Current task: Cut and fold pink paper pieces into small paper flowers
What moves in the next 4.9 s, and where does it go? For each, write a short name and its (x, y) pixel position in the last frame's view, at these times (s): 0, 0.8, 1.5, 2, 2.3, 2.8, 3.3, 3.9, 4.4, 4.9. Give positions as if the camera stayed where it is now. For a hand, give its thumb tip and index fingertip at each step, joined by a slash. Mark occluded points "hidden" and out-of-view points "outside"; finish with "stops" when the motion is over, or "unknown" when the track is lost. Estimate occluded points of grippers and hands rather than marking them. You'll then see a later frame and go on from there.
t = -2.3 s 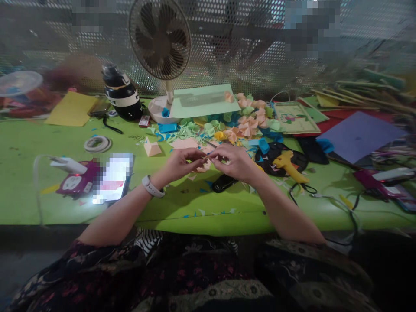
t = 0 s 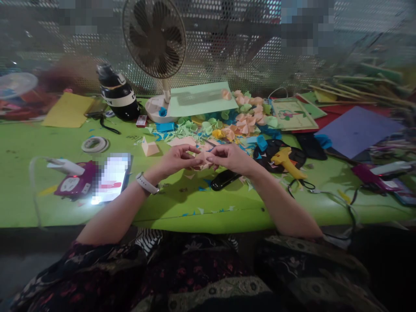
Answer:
folded pink paper piece: (203, 159) (204, 159) (204, 158) (203, 158) (203, 158) (204, 158) (204, 158) (206, 168) (215, 185) (214, 187)
left hand: (202, 162)/(200, 155) (203, 161)/(200, 158) (202, 161)/(197, 160) (202, 160)/(197, 158) (202, 160)/(196, 158) (202, 160)/(197, 159) (202, 159)/(196, 159) (207, 169)/(201, 170) (216, 183)/(209, 184) (214, 184)/(208, 186)
right hand: (204, 160)/(209, 163) (205, 157)/(210, 161) (202, 158)/(208, 160) (204, 156)/(208, 158) (204, 156)/(208, 158) (203, 157)/(209, 159) (203, 157)/(208, 159) (214, 149)/(220, 150) (206, 158)/(206, 160) (215, 159)/(214, 161)

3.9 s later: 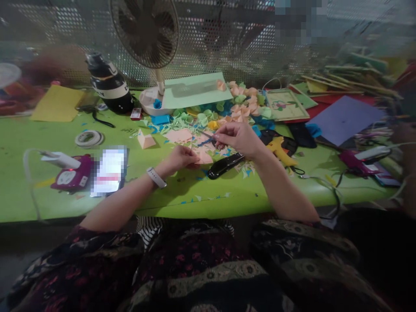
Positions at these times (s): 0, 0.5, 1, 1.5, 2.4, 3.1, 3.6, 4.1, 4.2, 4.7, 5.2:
folded pink paper piece: (203, 158) (212, 174) (211, 176) (215, 177) (215, 184) (215, 183) (212, 179) (215, 179) (215, 177) stops
left hand: (204, 159)/(198, 160) (213, 172)/(206, 173) (211, 173)/(205, 175) (213, 177)/(209, 179) (216, 187)/(212, 187) (215, 186)/(211, 188) (209, 179)/(208, 182) (213, 181)/(209, 181) (213, 177)/(210, 177) (211, 173)/(207, 173) (212, 174)/(208, 174)
right hand: (210, 138)/(216, 139) (202, 148)/(203, 151) (211, 148)/(211, 151) (222, 172)/(228, 179) (215, 184)/(219, 190) (214, 184)/(218, 189) (226, 174)/(232, 178) (220, 164)/(226, 169) (220, 160)/(224, 165) (198, 147)/(199, 142) (201, 148)/(198, 145)

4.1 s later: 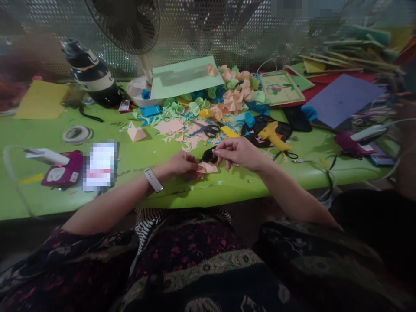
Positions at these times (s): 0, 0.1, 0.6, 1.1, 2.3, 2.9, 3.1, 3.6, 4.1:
right hand: (209, 152)/(216, 157) (209, 148)/(215, 152) (189, 136)/(190, 131) (193, 137)/(189, 135) (193, 136)/(192, 142) stops

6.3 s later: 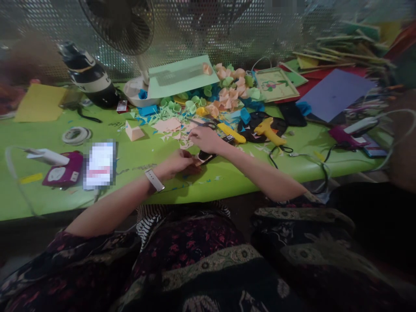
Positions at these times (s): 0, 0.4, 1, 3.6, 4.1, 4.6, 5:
folded pink paper piece: (202, 161) (202, 161) (201, 161) (199, 162) (198, 161) (187, 144) (189, 136)
black stapler: (207, 154) (208, 154) (207, 154) (219, 134) (208, 146) (210, 147) (206, 151)
left hand: (203, 162)/(199, 163) (203, 163)/(199, 164) (204, 162)/(199, 164) (218, 138)/(218, 133) (202, 160)/(198, 161) (184, 143)/(182, 144) (183, 135)/(184, 132)

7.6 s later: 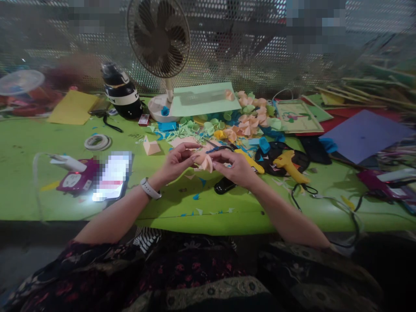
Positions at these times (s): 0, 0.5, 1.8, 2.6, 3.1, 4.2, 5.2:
left hand: (199, 157)/(200, 148) (193, 147)/(194, 148) (195, 156)/(197, 152) (199, 160)/(201, 157) (198, 160)/(204, 158) (200, 163)/(206, 158) (202, 180)/(204, 153)
right hand: (210, 164)/(206, 159) (214, 158)/(209, 157) (213, 161)/(205, 159) (213, 164)/(202, 162) (213, 162)/(204, 158) (215, 161)/(206, 158) (206, 194)/(198, 153)

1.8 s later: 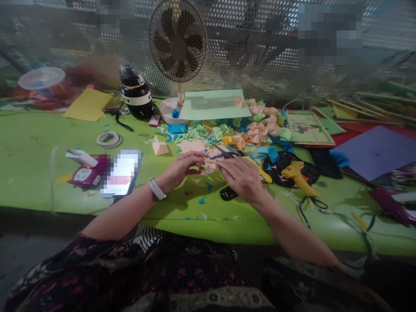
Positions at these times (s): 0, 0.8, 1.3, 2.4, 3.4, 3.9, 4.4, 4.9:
folded pink paper piece: (209, 166) (209, 165) (212, 166) (216, 168) (213, 161) (218, 159) (216, 161) (216, 164)
left hand: (204, 160)/(206, 156) (207, 164)/(209, 161) (207, 164)/(212, 163) (209, 168)/(215, 163) (208, 185)/(215, 158) (216, 178)/(217, 147) (208, 161)/(212, 155) (212, 165)/(215, 158)
right hand: (221, 167)/(214, 164) (221, 170)/(210, 167) (221, 168)/(213, 163) (224, 166)/(215, 163) (213, 200)/(208, 158) (222, 161)/(215, 156) (225, 157)/(217, 160) (223, 158)/(214, 167)

